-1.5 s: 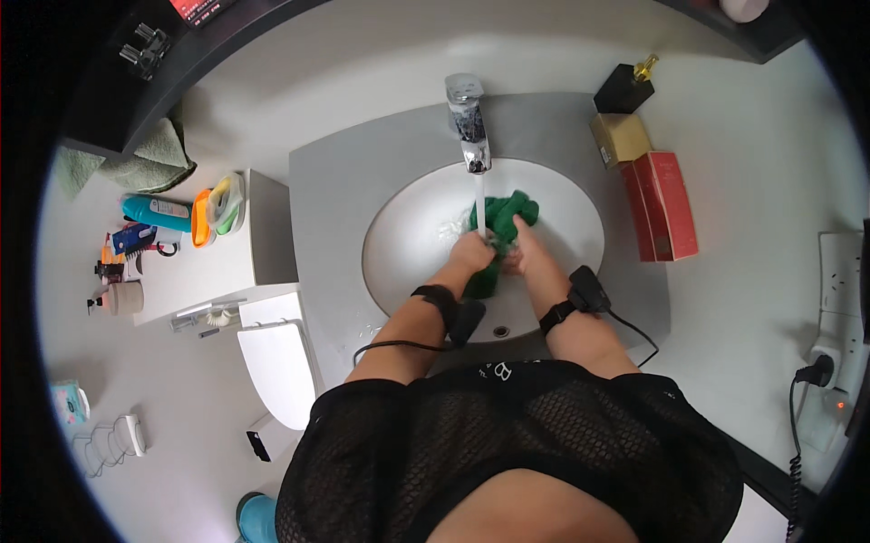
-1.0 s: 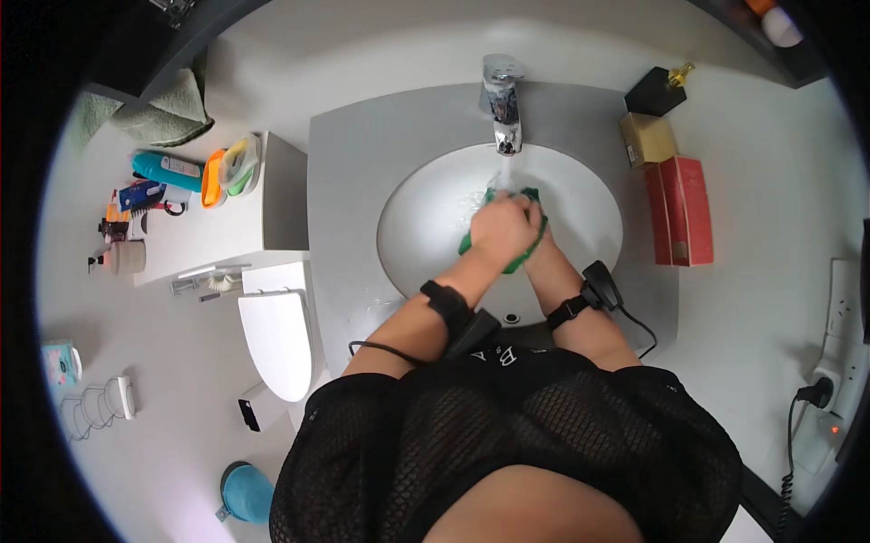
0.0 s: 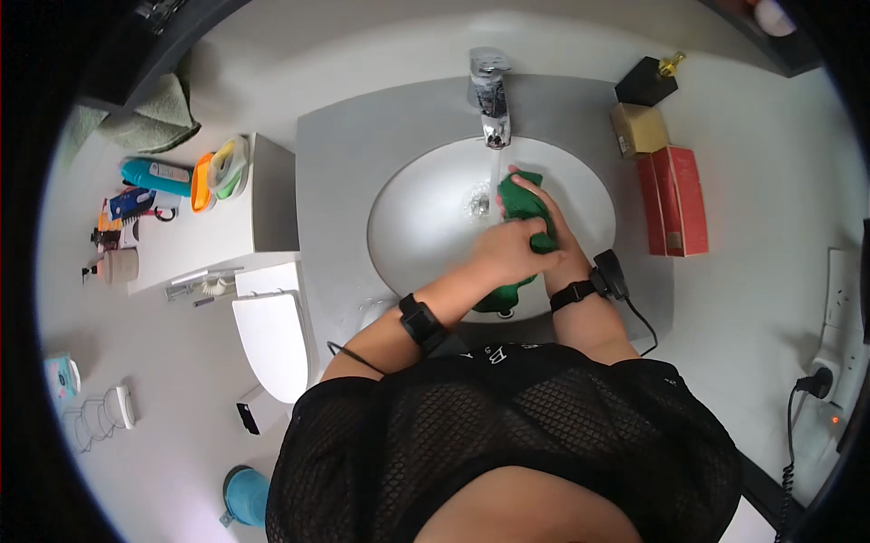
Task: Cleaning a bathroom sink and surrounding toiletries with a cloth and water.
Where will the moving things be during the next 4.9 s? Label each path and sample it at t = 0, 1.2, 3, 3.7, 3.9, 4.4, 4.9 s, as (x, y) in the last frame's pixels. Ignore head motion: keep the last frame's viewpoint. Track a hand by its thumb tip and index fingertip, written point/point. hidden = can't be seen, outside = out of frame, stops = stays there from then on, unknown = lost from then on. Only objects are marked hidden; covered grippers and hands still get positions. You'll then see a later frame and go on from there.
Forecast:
green cloth: (523, 228) (491, 216) (498, 216) (498, 201) (494, 187) (476, 195) (485, 172)
left hand: (553, 253)/(539, 240) (532, 178)/(517, 174) (493, 217)/(491, 177) (490, 192)/(494, 204) (476, 186)/(497, 195) (456, 181)/(488, 185) (507, 148)/(521, 148)
right hand: (527, 176)/(508, 184) (542, 161)/(512, 162) (522, 173)/(494, 175) (492, 165)/(525, 165) (517, 170)/(519, 178) (462, 183)/(472, 187) (519, 134)/(534, 107)

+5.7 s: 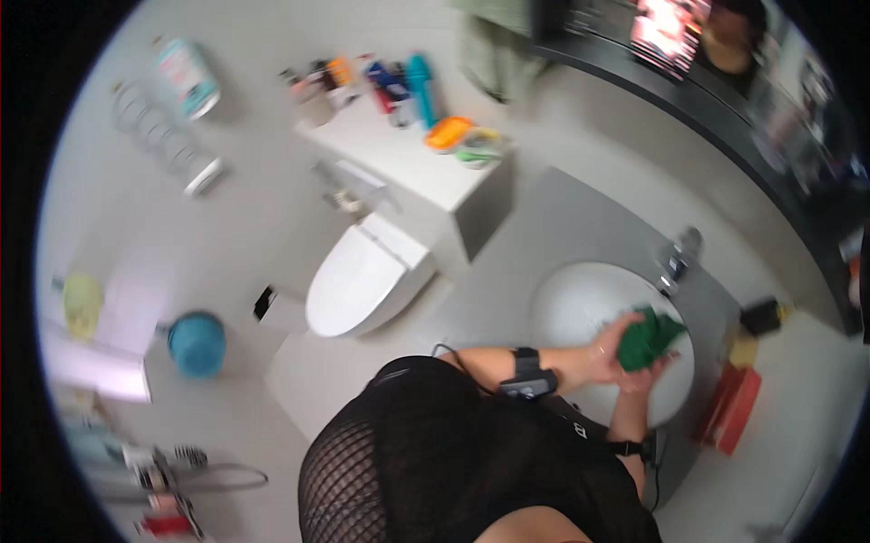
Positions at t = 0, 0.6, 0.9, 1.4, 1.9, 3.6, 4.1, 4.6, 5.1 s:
green cloth: (647, 338) (613, 351) (605, 356) (625, 355) (628, 360) (606, 373) (575, 378) (619, 299) (623, 417)
left hand: (645, 319)/(661, 341) (613, 374)/(614, 358) (600, 381)/(597, 349) (640, 337)/(635, 371) (637, 337)/(639, 361) (633, 376)/(631, 374) (613, 373)/(613, 358) (631, 291)/(633, 285) (617, 412)/(635, 404)
right hand: (678, 356)/(664, 327) (620, 323)/(621, 323) (614, 327)/(624, 324) (685, 338)/(663, 310) (669, 306)/(663, 318) (649, 318)/(641, 318) (603, 320)/(608, 329) (656, 330)/(643, 308) (613, 357)/(603, 349)

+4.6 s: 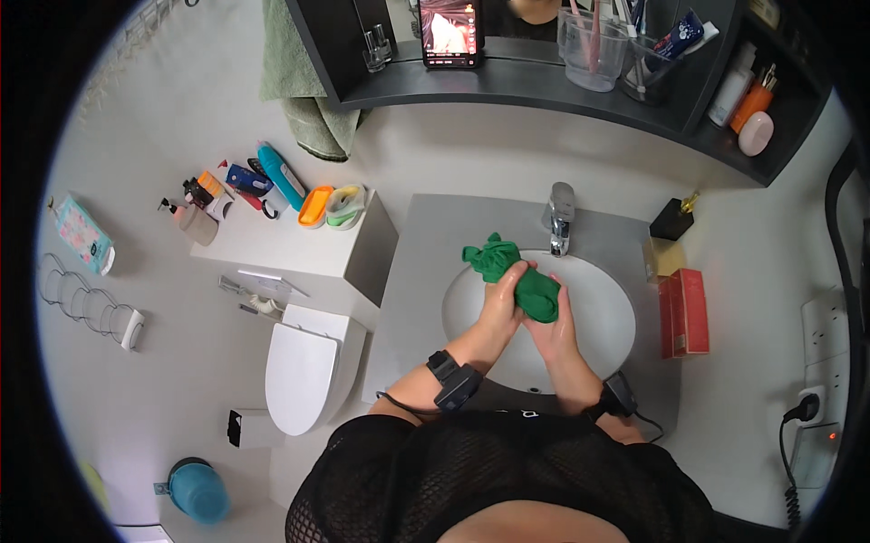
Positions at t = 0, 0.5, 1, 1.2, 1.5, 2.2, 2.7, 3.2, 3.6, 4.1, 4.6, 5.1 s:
green cloth: (517, 278) (579, 379) (564, 360) (504, 298) (489, 325) (341, 390) (311, 442) (411, 344) (420, 347) (445, 248) (495, 237) (423, 290)
left hand: (522, 266)/(523, 259) (568, 377)/(579, 362) (554, 368)/(565, 341) (508, 295)/(499, 277) (486, 331)/(468, 291) (298, 327)/(297, 310) (226, 449)/(221, 445) (360, 259)/(315, 233) (439, 322)/(395, 302) (460, 196)/(422, 200) (538, 238)/(527, 220) (430, 296)/(410, 265)
right hand: (567, 288)/(547, 274) (541, 331)/(528, 328) (551, 322)/(535, 319) (540, 322)/(535, 293) (496, 346)/(487, 312) (494, 422)/(447, 374) (398, 458)/(386, 443) (466, 306)/(470, 279) (561, 355)/(561, 345) (592, 350)/(590, 343) (592, 333)/(589, 326) (588, 351)/(584, 345)

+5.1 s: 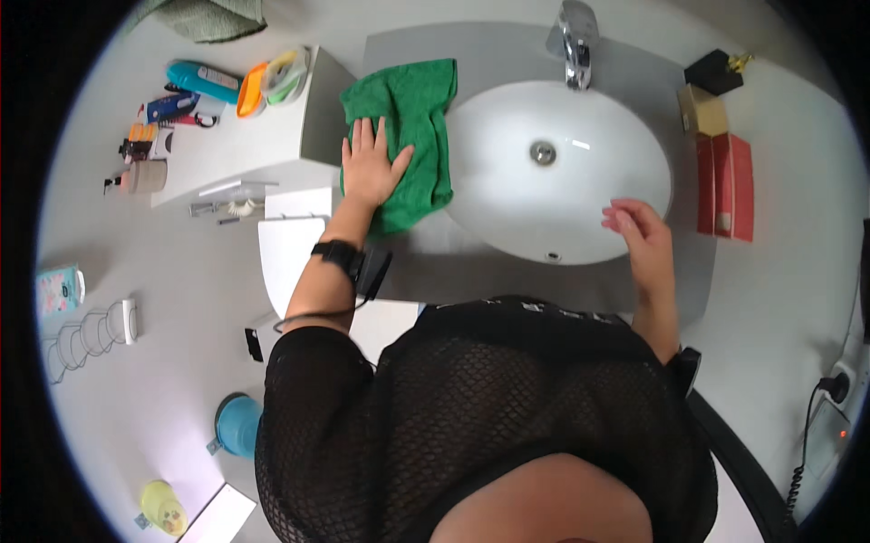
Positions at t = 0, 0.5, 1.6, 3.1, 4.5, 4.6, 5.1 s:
green cloth: (402, 143) (511, 261) (645, 266) (643, 275) (652, 224) (703, 232) (732, 347)
pair of red boxes: (726, 186) (726, 186) (721, 184) (678, 189) (383, 187) (260, 159) (227, 146)
left hand: (410, 149)/(379, 117) (520, 323)/(548, 305) (707, 117)/(694, 127) (680, 165)/(672, 182) (309, 238)/(356, 170) (239, 200)/(254, 156) (228, 121)/(209, 144)
right hand: (619, 213)/(613, 204) (660, 228)/(655, 219) (731, 228)/(719, 232) (665, 308)/(662, 299) (742, 297)/(738, 244) (767, 305)/(770, 258) (752, 404)/(773, 357)

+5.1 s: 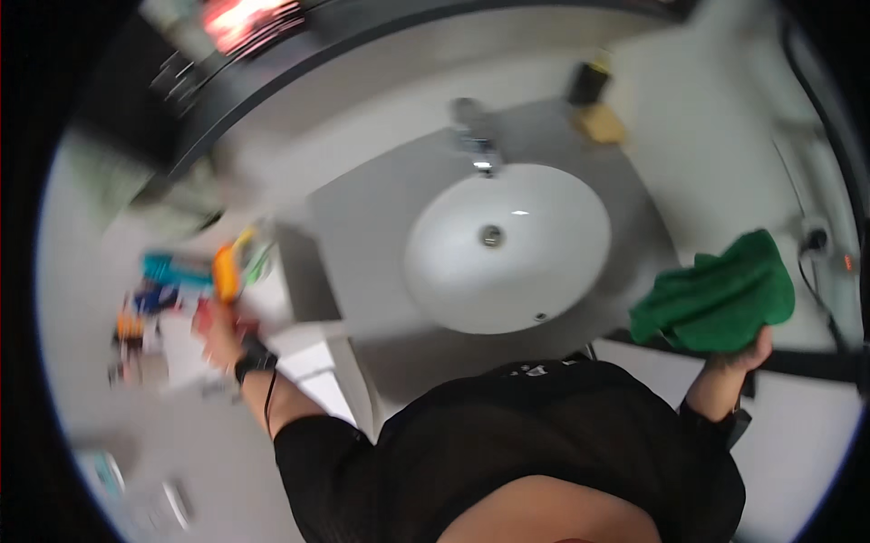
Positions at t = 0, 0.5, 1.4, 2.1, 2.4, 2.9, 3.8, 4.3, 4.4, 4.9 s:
green cloth: (718, 299) (643, 274) (638, 248) (637, 253) (637, 251) (635, 250) (636, 247) (639, 253) (637, 252) (637, 244)
gold box: (600, 124) (600, 124) (600, 124) (600, 124) (600, 124) (600, 124) (600, 124) (594, 182) (554, 204) (428, 230)
left hand: (219, 299)/(205, 323) (434, 208)/(418, 189) (488, 140)/(498, 152) (512, 212)/(505, 216) (505, 197)/(506, 208) (498, 199)/(490, 204) (596, 154)/(581, 105) (583, 215)/(569, 162) (541, 234)/(523, 183) (390, 261)/(441, 229)
right hand: (759, 326)/(754, 281) (630, 261)/(643, 255) (628, 229)/(640, 222) (629, 231)/(640, 225) (626, 230)/(640, 226) (624, 229)/(636, 226) (625, 232)/(632, 228) (632, 235)/(643, 225) (628, 232)/(642, 224) (633, 227)/(641, 221)

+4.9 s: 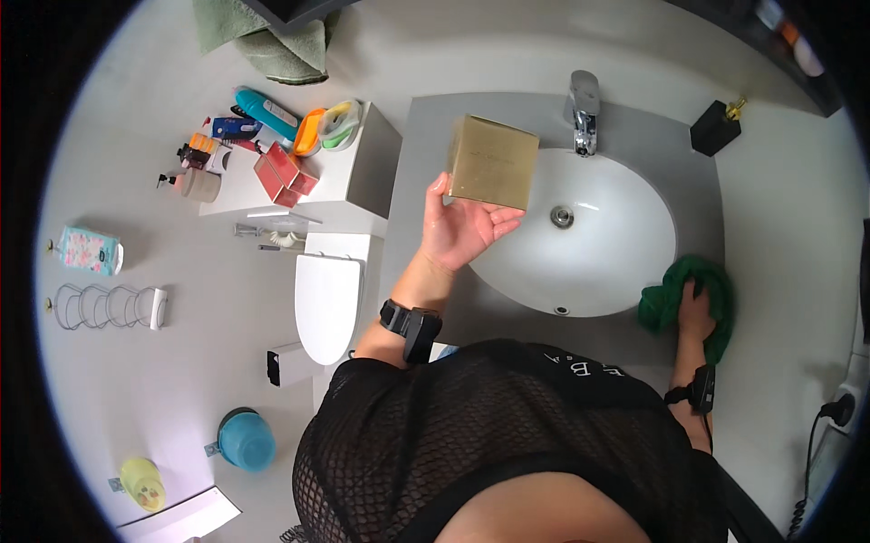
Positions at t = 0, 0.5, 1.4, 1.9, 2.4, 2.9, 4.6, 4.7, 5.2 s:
green cloth: (688, 301) (650, 318) (671, 284) (729, 341) (680, 327) (686, 324) (694, 164) (694, 166) (701, 221)
gold box: (492, 162) (613, 237) (464, 185) (273, 165) stops
black soap dispenser with gold pump: (715, 128) (715, 128) (715, 128) (715, 128) (715, 128) (706, 129) (474, 210) (473, 212) (483, 206)
left hand: (446, 173)/(508, 172) (592, 234)/(602, 251) (442, 214)/(460, 201) (293, 156)/(266, 167) (694, 146)/(690, 111) (704, 146)/(693, 106) (449, 208)/(437, 193) (448, 209)/(437, 195) (458, 202)/(446, 185)
right hand: (692, 281)/(703, 282) (657, 309)/(656, 305) (717, 291)/(711, 272) (762, 327)/(755, 300) (665, 314)/(676, 317) (663, 303)/(673, 307) (671, 131)/(682, 142) (671, 131)/(681, 141) (684, 180)/(690, 193)

